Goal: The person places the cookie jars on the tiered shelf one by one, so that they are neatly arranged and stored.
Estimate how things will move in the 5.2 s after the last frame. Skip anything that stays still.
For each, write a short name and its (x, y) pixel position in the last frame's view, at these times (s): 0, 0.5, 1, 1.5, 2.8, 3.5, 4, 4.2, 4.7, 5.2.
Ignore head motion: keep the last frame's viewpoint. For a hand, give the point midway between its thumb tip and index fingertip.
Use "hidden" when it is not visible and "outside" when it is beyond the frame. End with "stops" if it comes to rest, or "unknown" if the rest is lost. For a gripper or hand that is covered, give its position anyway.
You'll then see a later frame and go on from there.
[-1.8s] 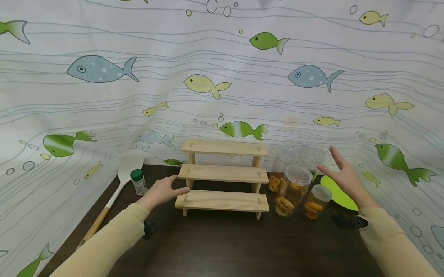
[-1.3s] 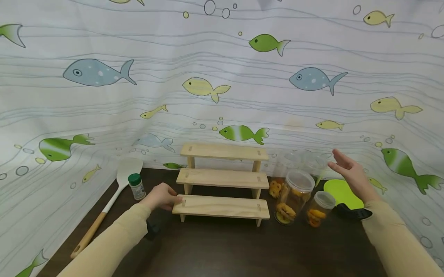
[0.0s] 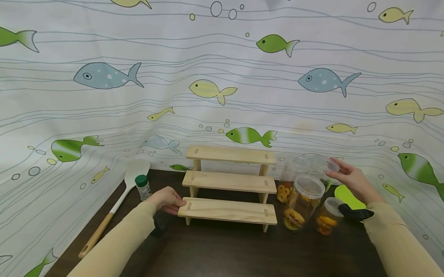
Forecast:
tall clear jar of golden cookies: (321, 174) (325, 174) (333, 167) (341, 154) (303, 129) (251, 126) (225, 128) (218, 129) stops
right hand: (329, 165) (335, 162) (348, 150) (361, 134) (318, 101) (257, 99) (227, 102) (220, 102) stops

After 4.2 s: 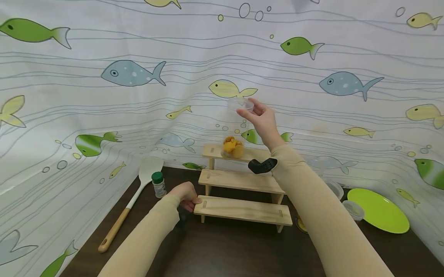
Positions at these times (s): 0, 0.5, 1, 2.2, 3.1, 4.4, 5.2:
right hand: (241, 102) (240, 103) (241, 103) (314, 126) (337, 156) (315, 166) (322, 165)

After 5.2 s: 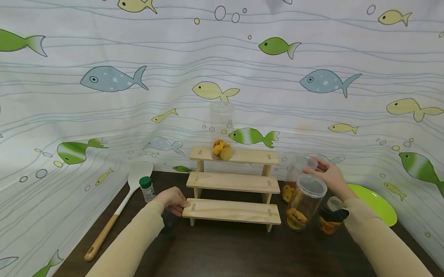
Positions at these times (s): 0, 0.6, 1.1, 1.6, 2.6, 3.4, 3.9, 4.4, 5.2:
tall clear jar of chocolate chip cookies: (296, 179) (308, 166) (318, 146) (304, 131) (267, 132) (260, 132) stops
right hand: (308, 162) (323, 149) (333, 127) (319, 110) (272, 109) (264, 109) (266, 108) (275, 113) (293, 132)

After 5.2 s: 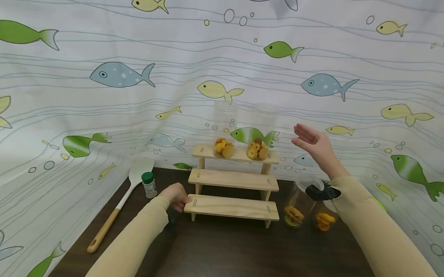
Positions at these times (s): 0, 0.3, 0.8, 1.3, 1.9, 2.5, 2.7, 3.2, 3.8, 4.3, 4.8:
medium clear cookie jar: (300, 202) (300, 202) (300, 202) (300, 202) (300, 202) (303, 201) (303, 201) (302, 199) (303, 192) (303, 177) (296, 165)
right hand: (293, 132) (308, 145) (312, 162) (311, 173) (310, 179) (312, 183) (312, 183) (312, 183) (315, 173) (315, 157) (310, 144)

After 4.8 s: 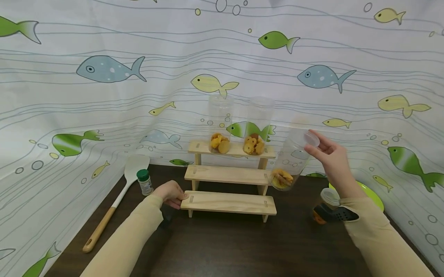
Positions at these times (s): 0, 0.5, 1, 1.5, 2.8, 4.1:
medium clear cookie jar: (292, 160) (269, 156) (247, 153) (224, 152) (219, 153) (220, 154)
right hand: (306, 138) (279, 134) (253, 130) (228, 128) (221, 127) (253, 154)

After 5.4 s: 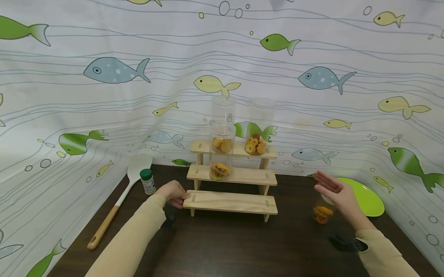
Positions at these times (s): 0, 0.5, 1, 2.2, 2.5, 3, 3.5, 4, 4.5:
small clear cookie jar: (324, 209) (324, 209) (327, 206) (324, 204) (320, 197) (306, 186) (289, 173) (273, 166) (262, 162)
right hand: (316, 180) (335, 187) (335, 195) (332, 196) (328, 189) (314, 176) (295, 162) (278, 155) (267, 151)

